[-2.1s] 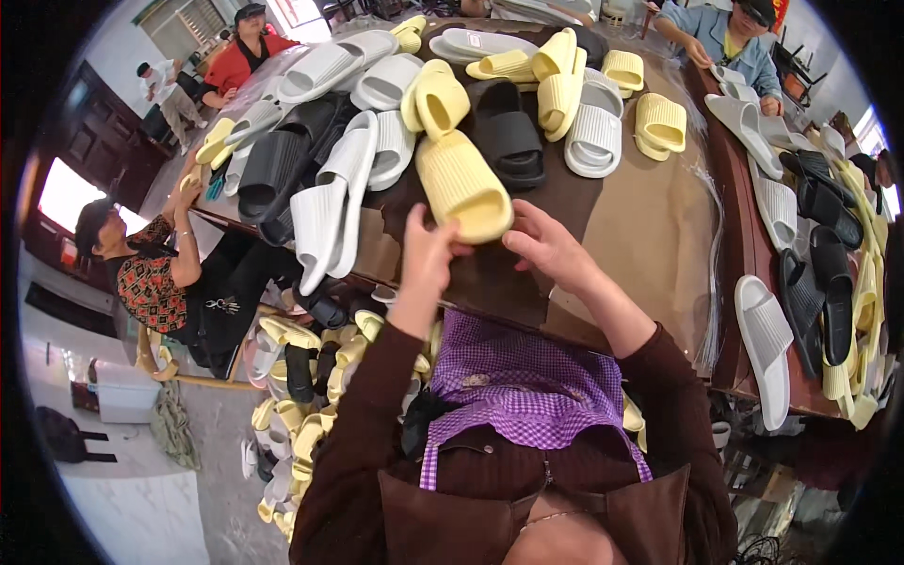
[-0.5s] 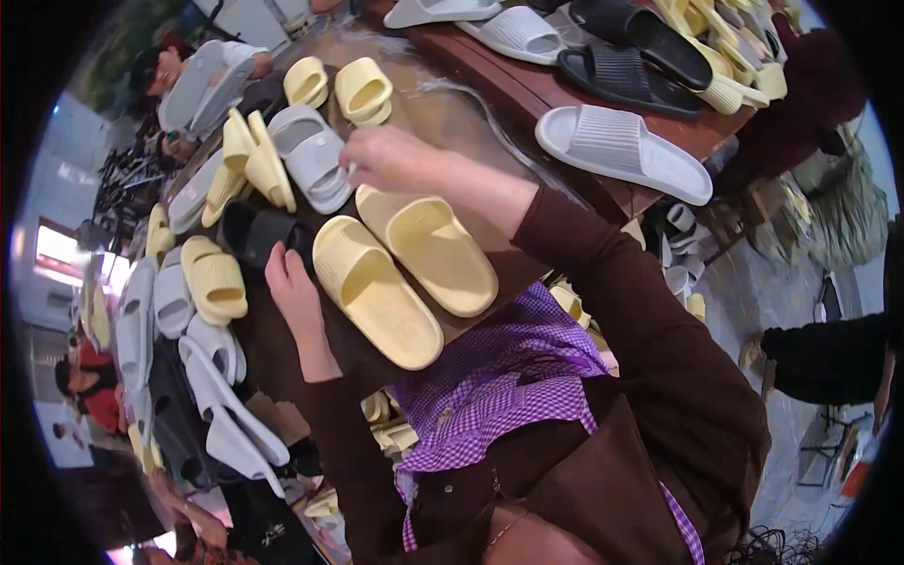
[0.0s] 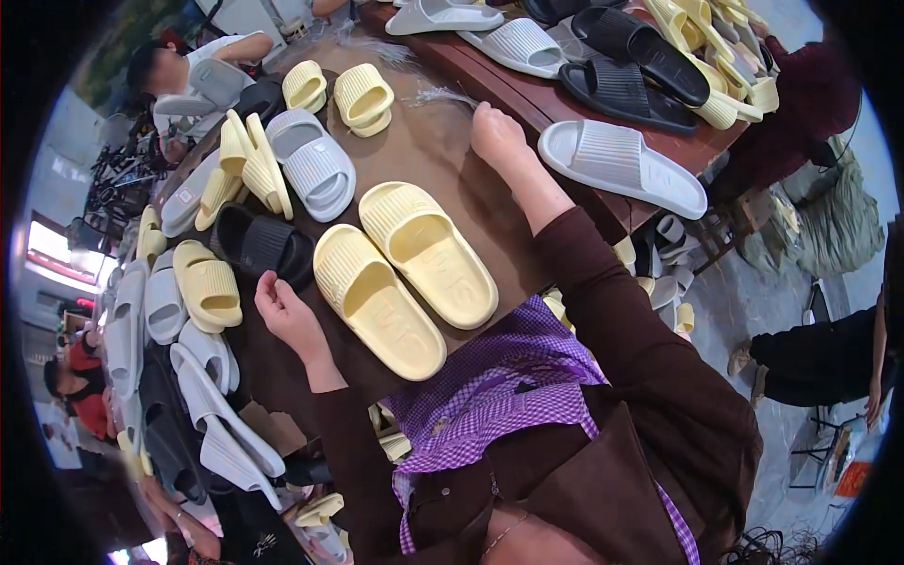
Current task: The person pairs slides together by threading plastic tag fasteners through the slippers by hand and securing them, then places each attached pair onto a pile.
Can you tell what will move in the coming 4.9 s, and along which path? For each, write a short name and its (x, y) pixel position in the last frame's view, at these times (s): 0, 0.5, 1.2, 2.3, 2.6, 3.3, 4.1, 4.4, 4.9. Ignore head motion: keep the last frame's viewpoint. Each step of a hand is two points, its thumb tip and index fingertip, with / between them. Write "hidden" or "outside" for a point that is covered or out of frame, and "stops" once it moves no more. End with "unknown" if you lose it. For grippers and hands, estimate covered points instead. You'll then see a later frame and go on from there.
clear plastic tag fastener: (469, 103) (433, 135) (377, 168) (446, 367) (449, 349) (405, 223) (351, 225) (348, 226) (337, 208)
left hand: (277, 281)/(269, 273) (424, 167)/(425, 145) (289, 225)/(286, 224) (439, 384)/(435, 383) (441, 369)/(436, 368) (393, 272)/(391, 279) (392, 277)/(390, 276) (390, 278)/(389, 275) (336, 219)/(330, 209)
right hand: (482, 124)/(486, 119) (447, 145)/(446, 141) (503, 158)/(500, 154) (480, 348)/(466, 341) (477, 328)/(473, 323) (413, 161)/(427, 163) (345, 210)/(337, 209) (353, 208)/(345, 208) (343, 196)/(340, 192)

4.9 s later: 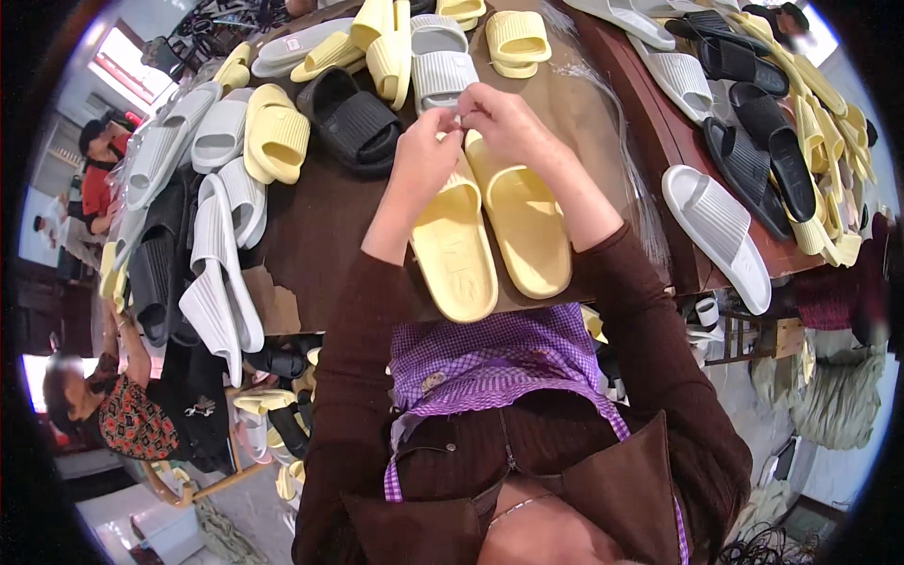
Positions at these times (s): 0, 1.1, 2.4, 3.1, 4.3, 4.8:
yellow slide sandal: (452, 237) (452, 237) (452, 237) (498, 207) (682, 112) (682, 112)
yellow slide sandal: (523, 220) (523, 220) (523, 220) (582, 142) (743, 103) (743, 103)
black slide sandal: (329, 99) (329, 99) (329, 99) (329, 99) (345, 95) (366, 136)
black slide sandal: (359, 131) (359, 131) (359, 131) (359, 131) (387, 124) (434, 170)
left hand: (455, 131)/(452, 120) (437, 127)/(443, 130) (449, 132)/(454, 133) (374, 126)/(373, 118) (356, 131)/(339, 138) (327, 145)/(329, 151)
right hand: (470, 115)/(468, 110) (475, 133)/(472, 128) (476, 130)/(476, 129) (514, 164)/(527, 166) (444, 137)/(446, 140) (491, 182)/(484, 171)

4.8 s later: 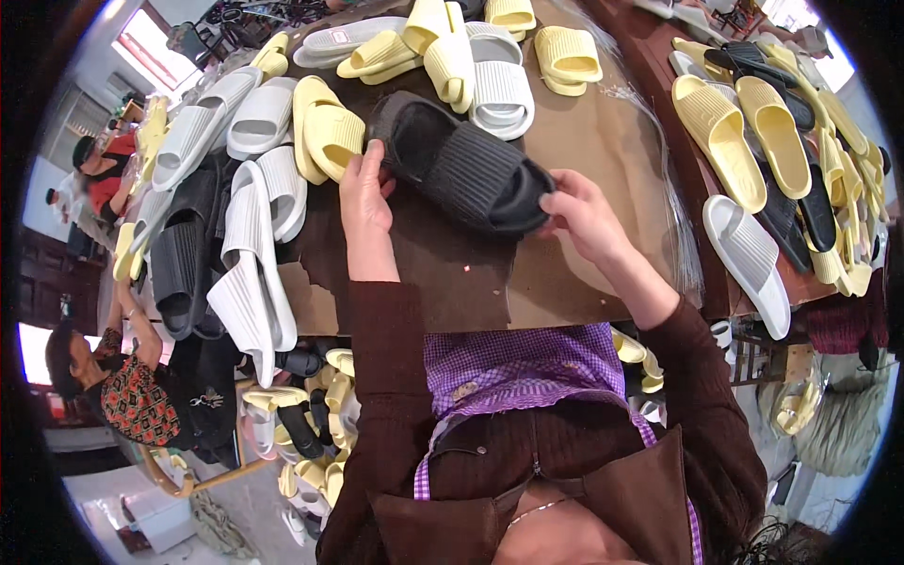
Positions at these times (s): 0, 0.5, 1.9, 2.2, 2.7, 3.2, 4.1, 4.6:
black slide sandal: (417, 138) (434, 155) (484, 214) stops
black slide sandal: (483, 179) (546, 209) (552, 224) stops
clear plastic tag fastener: hidden hidden hidden (604, 94) (614, 112) (625, 137) (587, 220) (531, 216)
left hand: (375, 144)/(374, 150) (351, 157)/(359, 153) (392, 156)/(388, 150) (391, 158)/(386, 152) (393, 159)/(391, 154) (393, 157)/(390, 152) (564, 207)/(567, 206) (432, 238)/(440, 233)
right hand: (545, 197)/(536, 185) (625, 225)/(614, 193) (628, 91)/(634, 95) (600, 108)/(613, 113) (609, 135)/(609, 131) (621, 155)/(624, 153) (610, 237)/(614, 229) (655, 238)/(656, 229)

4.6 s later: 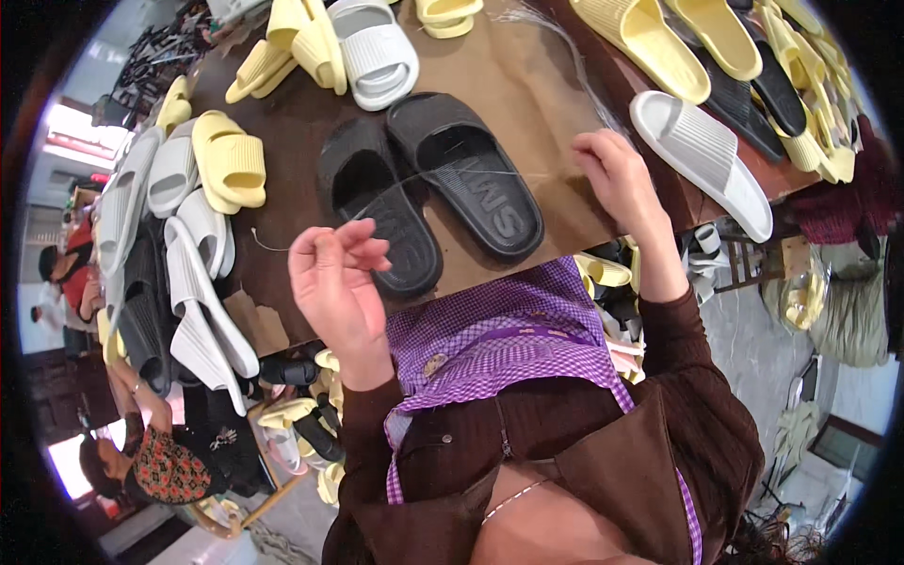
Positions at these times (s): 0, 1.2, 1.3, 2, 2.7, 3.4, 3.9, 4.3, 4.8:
black slide sandal: (376, 198) (376, 198) (376, 198) (376, 198) (376, 198) (376, 198) (376, 198) (341, 172) (359, 188)
black slide sandal: (465, 174) (465, 174) (465, 174) (465, 174) (465, 174) (465, 174) (465, 174) (465, 174) (446, 222)
clear plastic tag fastener: (417, 177) (447, 167) (444, 168) (443, 179) (436, 184) (391, 144) (326, 122) (348, 91) (389, 94)
left hand: (317, 237)/(324, 228) (411, 186)/(422, 190) (407, 181)/(419, 185) (404, 174)/(412, 180) (416, 193)/(423, 207) (376, 164)/(375, 173) (376, 161)/(378, 172) (354, 140)/(357, 151) (361, 112)/(359, 101)
right hand: (582, 158)/(580, 148) (481, 147)/(463, 143) (481, 142)/(462, 138) (435, 75)/(447, 76) (436, 49)/(437, 56) (362, 94)/(353, 94) (337, 112)/(335, 119) (373, 89)/(365, 94) (404, 80)/(396, 84)

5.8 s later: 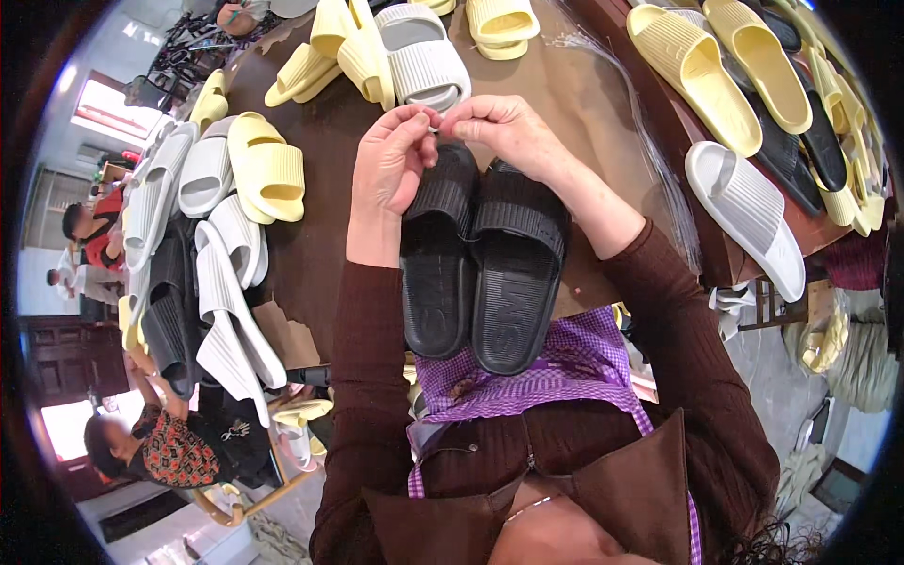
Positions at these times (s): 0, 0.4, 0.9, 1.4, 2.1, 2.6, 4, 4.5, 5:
black slide sandal: (518, 266) (517, 261) (515, 267) (516, 268) (516, 269) (517, 270) (514, 268) (533, 209) (559, 175)
clear plastic tag fastener: (436, 129) (438, 123) (444, 132) (448, 133) (447, 134) (447, 134) (466, 163) hidden hidden
left hand: (421, 115)/(427, 112) (424, 130)/(427, 125) (434, 132)/(437, 127) (435, 133)/(441, 131) (437, 135)/(443, 132) unknown
right hand: (453, 127)/(442, 128) (463, 130)/(451, 127) (465, 133)/(459, 127) (467, 133)/(463, 126) (464, 135)/(460, 127) (463, 134)/(462, 126) (481, 140)/(480, 126) (475, 225)/(487, 176) (483, 225)/(502, 169)

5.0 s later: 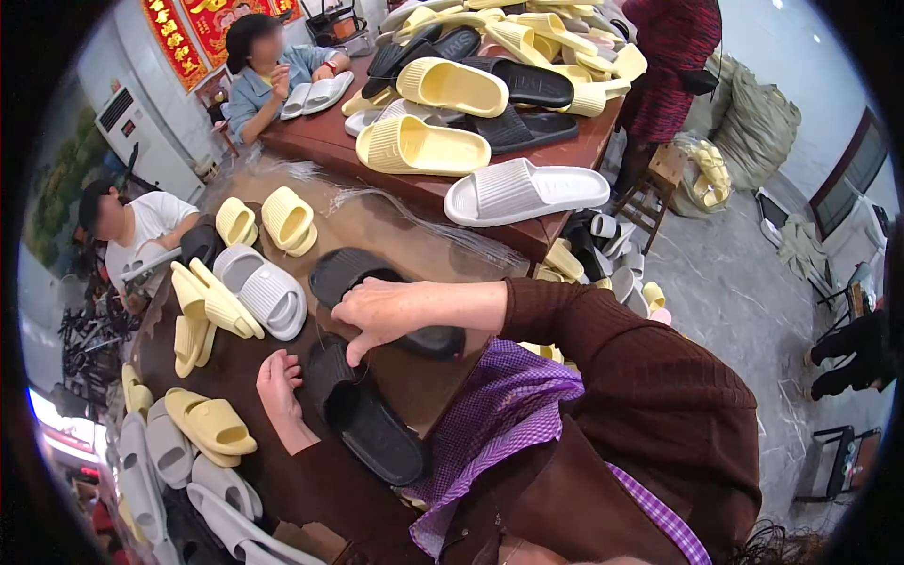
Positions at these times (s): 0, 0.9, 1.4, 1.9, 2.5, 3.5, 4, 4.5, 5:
black slide sandal: (366, 412) (379, 221) (526, 81) (521, 82) (508, 104) stops
black slide sandal: (381, 299) (339, 150) (492, 39) (492, 46) (471, 81) stops
light gray slide sandal: (270, 298) (270, 298) (270, 298) (271, 298) (272, 305) (318, 417) (254, 444) (324, 405) (339, 409)
light gray slide sandal: (237, 267) (237, 267) (237, 267) (236, 269) (235, 274) (340, 332) (316, 289) (356, 346) (375, 353)
left hand: (275, 353)/(282, 350) (265, 362)/(270, 359) (267, 365)/(272, 360) (283, 328)/(276, 338) (280, 330)/(266, 338) (292, 472)/(287, 451) (234, 505)/(237, 496) (234, 373)/(234, 364) (245, 412)/(241, 407)
right hand: (362, 367)/(350, 325) (391, 147)/(364, 134) (518, 46)/(513, 38) (522, 50)/(522, 42) (488, 130)/(468, 110) (344, 288)/(341, 295) (356, 203)/(349, 206) (275, 293)/(274, 282) (363, 206)/(366, 201)

